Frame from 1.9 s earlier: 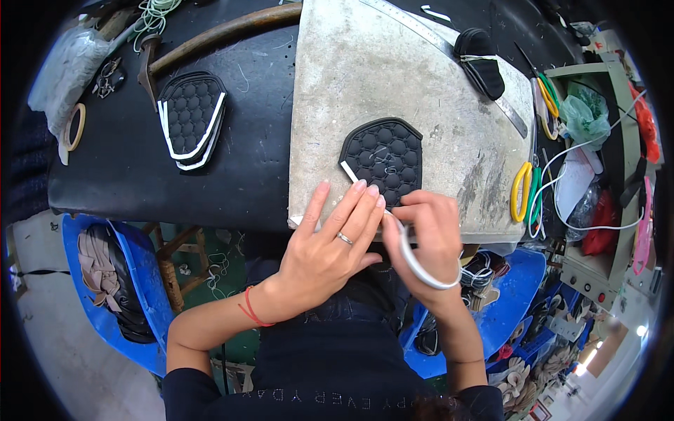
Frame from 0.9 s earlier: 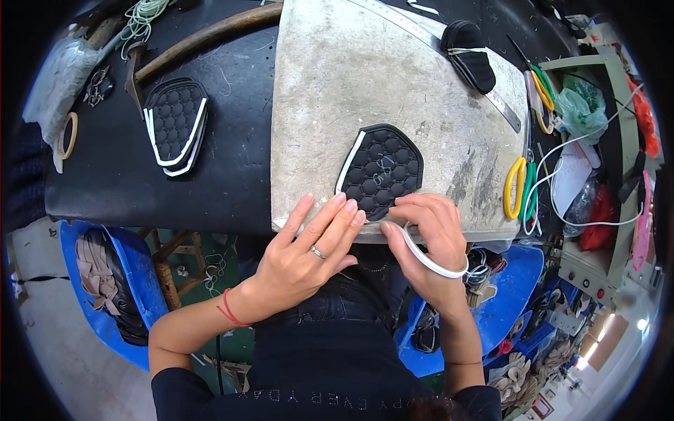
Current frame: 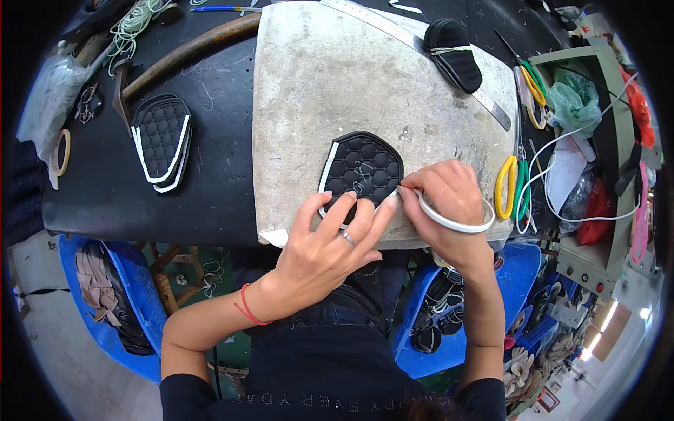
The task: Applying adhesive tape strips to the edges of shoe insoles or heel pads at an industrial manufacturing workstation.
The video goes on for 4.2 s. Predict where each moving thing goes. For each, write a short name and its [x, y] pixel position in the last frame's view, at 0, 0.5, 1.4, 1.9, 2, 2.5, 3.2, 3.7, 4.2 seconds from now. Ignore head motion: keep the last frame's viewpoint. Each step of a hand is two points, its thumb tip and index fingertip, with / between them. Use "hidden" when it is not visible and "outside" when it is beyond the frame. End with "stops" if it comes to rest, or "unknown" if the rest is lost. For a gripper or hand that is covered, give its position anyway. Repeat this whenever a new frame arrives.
roll of thin white tape: [456, 216] [467, 194] [366, 154] [245, 3] [246, 2] outside outside [346, 107] [479, 197]
black honeycomb-stitched heel pad: [361, 175] [295, 187] hidden hidden hidden hidden hidden hidden hidden
stack of black honeycomb-stitched pads with white edges: [162, 141] [162, 141] [290, 137] [170, 145] [170, 146] [163, 150] [191, 157] [272, 212] [287, 164]
pale rubber band: hidden outside outside outside outside [270, 2] outside [264, 89] [459, 138]
left hand: [370, 252]/[382, 207] [292, 238]/[309, 214] [280, 170]/[265, 104] [174, 172]/[157, 153] [177, 170]/[157, 151] [178, 163]/[151, 145] [195, 176]/[177, 153] [278, 225]/[273, 175] [297, 166]/[307, 133]
right hand: [407, 192]/[413, 189] [433, 158]/[439, 153] [339, 130]/[327, 75] [217, 5]/outside [219, 4]/outside outside outside [284, 70]/[277, 47] [404, 212]/[429, 66]

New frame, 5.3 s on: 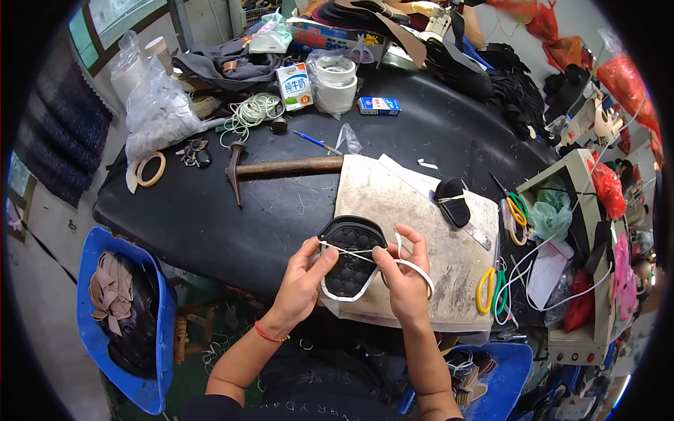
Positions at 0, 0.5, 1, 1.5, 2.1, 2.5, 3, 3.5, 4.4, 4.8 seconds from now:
roll of thin white tape: [415, 276] [472, 228] [457, 278] [448, 311] [507, 275] [475, 303] [470, 332] [417, 328] [425, 332] [422, 335]
stack of black honeycomb-stitched pads with white edges: [350, 258] [193, 209] [202, 203] stops
stack of black quilted pads: [453, 202] [451, 199] [390, 263] [394, 273] [385, 197] [378, 188] stops
black quilted heel pad: hidden hidden hidden hidden hidden hidden [413, 207] [375, 286] stops
pale rubber band: [350, 252] [196, 196] stops
pale rubber band: [451, 199] [451, 199] [384, 265] [384, 271] [510, 247] [487, 245] stops
left hand: [338, 256]/[340, 237] [178, 199]/[169, 185] [374, 273]/[384, 245] [363, 266]/[361, 261] [369, 186]/[364, 166] [367, 215]/[371, 194] [379, 227]/[380, 219] [341, 328]/[347, 313] [356, 330]/[373, 311] [358, 340]/[374, 308]
right hand: [375, 254]/[394, 226] [445, 210]/[476, 191] [423, 258]/[437, 236] [418, 286]/[426, 263] [499, 248]/[516, 236] [464, 276]/[478, 265] [456, 289]/[456, 279] [373, 305]/[378, 293] [395, 314]/[397, 311] [393, 317]/[399, 309]

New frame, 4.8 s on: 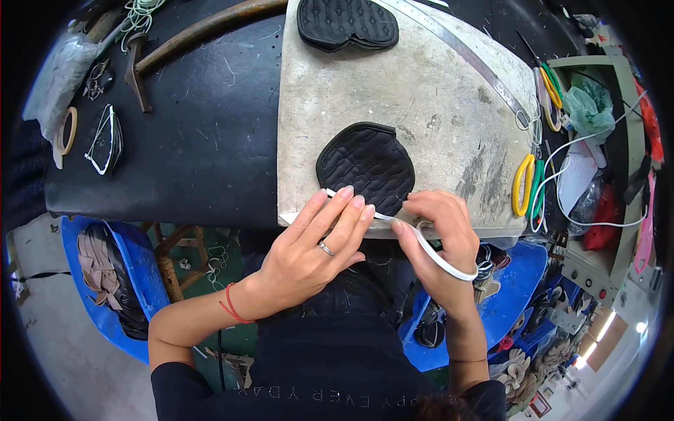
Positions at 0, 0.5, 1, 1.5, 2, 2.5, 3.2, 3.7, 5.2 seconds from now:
roll of thin white tape: [443, 256] [436, 250] [438, 260] [452, 264] [459, 232] [461, 232] [464, 207] [470, 204] [447, 247]
black quilted heel pad: [365, 168] [388, 159] [392, 166] [391, 167] [389, 166] [374, 172] [372, 171] [372, 171] [193, 124]
left hand: [352, 256]/[369, 212] [346, 242]/[367, 199] [357, 256]/[376, 215] [354, 249]/[378, 212] [353, 242]/[382, 215] [354, 250]/[367, 213] [370, 247]/[387, 209] [376, 242]/[401, 192] [331, 233]/[338, 201]
right hand: [398, 224]/[408, 213] [398, 212]/[398, 202] [396, 223]/[400, 212] [402, 244]/[408, 234] [404, 212]/[413, 196] [404, 225]/[414, 203] [413, 200]/[418, 179] [421, 182]/[428, 178] [399, 185]/[393, 143]

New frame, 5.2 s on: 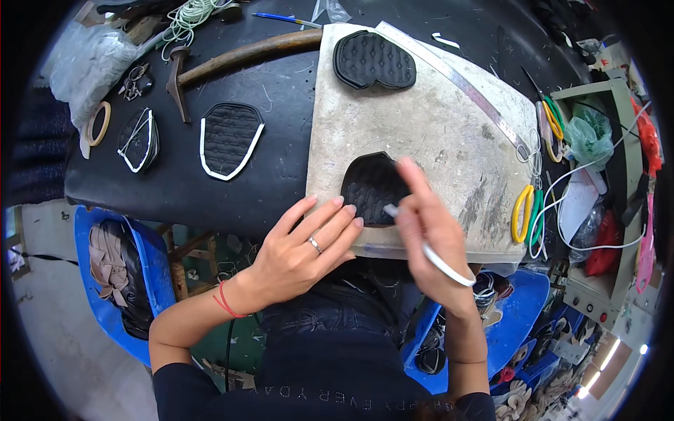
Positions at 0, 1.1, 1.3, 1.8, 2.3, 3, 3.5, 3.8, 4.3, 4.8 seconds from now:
roll of thin white tape: [448, 266] [456, 256] [428, 280] [457, 243] [444, 270] [455, 267] [469, 266] [499, 261] [454, 242] [485, 243]
black quilted heel pad: [377, 189] [388, 187] [387, 192] [382, 189] [400, 208] [405, 207] [403, 207] [396, 230] [231, 135] [231, 135]
left hand: [347, 252]/[355, 224] [366, 262]/[387, 213] [376, 290]/[380, 228] [374, 279]/[391, 234] [352, 279]/[374, 235] [382, 281]/[404, 242] [390, 272]/[413, 236] [379, 267]/[405, 246] [344, 101]/[349, 69] [357, 194]/[377, 180]
right hand: [408, 211]/[405, 175] [412, 229]/[416, 225] [395, 244]/[402, 236] [420, 224]/[422, 215] [396, 259]/[408, 239] [416, 244]/[424, 228] [434, 233]/[438, 228] [487, 220]/[492, 217] [424, 207]/[439, 199] [457, 201]/[458, 195]

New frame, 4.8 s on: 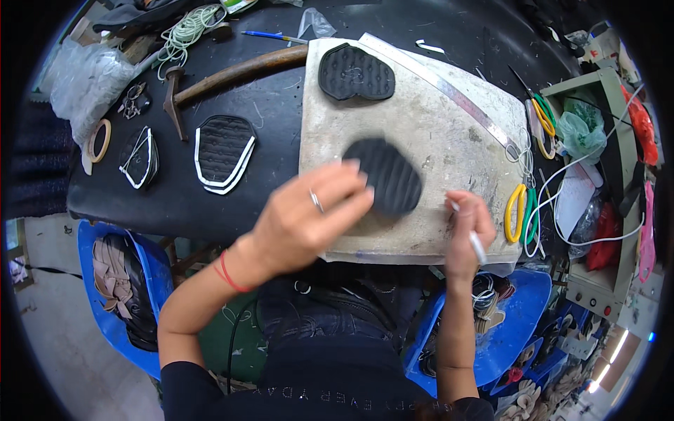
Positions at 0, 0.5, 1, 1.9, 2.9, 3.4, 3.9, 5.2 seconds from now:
roll of thin white tape: [475, 242] [427, 254] [461, 229] [438, 272] [448, 264] [459, 243] [471, 232] [443, 268]
black quilted heel pad: [382, 177] [372, 203] [373, 199] [379, 195] [392, 203] [392, 200] [391, 202] [210, 142]
left hand: [344, 201]/[361, 186] [340, 269]/[342, 239] [343, 274]/[355, 233] [364, 288]/[381, 241] [369, 286]/[384, 243] [385, 274]/[396, 238] [388, 270]/[411, 223] [348, 252]/[353, 226]
right hand: [444, 202]/[446, 196] [368, 229]/[366, 201] [406, 227]/[412, 220] [401, 244]/[407, 233] [405, 248]/[408, 232] [420, 233]/[422, 214] [426, 218]/[430, 212] [401, 216]/[393, 197]

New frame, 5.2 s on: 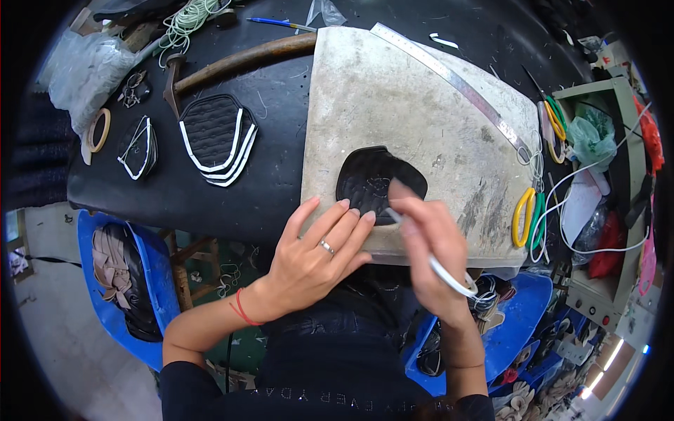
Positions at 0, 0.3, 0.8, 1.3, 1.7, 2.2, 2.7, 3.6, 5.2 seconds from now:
roll of thin white tape: [451, 276] [438, 247] [456, 226] [457, 258] [444, 280] [442, 273] [439, 282] [486, 226] [551, 179]
black quilted heel pad: [379, 185] [379, 189] [379, 184] [382, 183] [381, 190] [401, 190] [401, 200] [397, 198] hidden
left hand: [353, 252]/[360, 226] [346, 261]/[341, 246] [360, 271]/[362, 234] [374, 270]/[383, 219] [370, 285]/[377, 233] [366, 278]/[377, 228] [367, 286]/[381, 242] [395, 268]/[408, 229] [263, 137]/[257, 102]
right hand: [411, 220]/[404, 199] [378, 220]/[378, 197] [396, 218]/[407, 213] [410, 228]/[416, 225] [404, 246]/[416, 237] [406, 235]/[409, 231] [403, 248]/[410, 232] [442, 220]/[445, 209] [519, 154]/[519, 156]

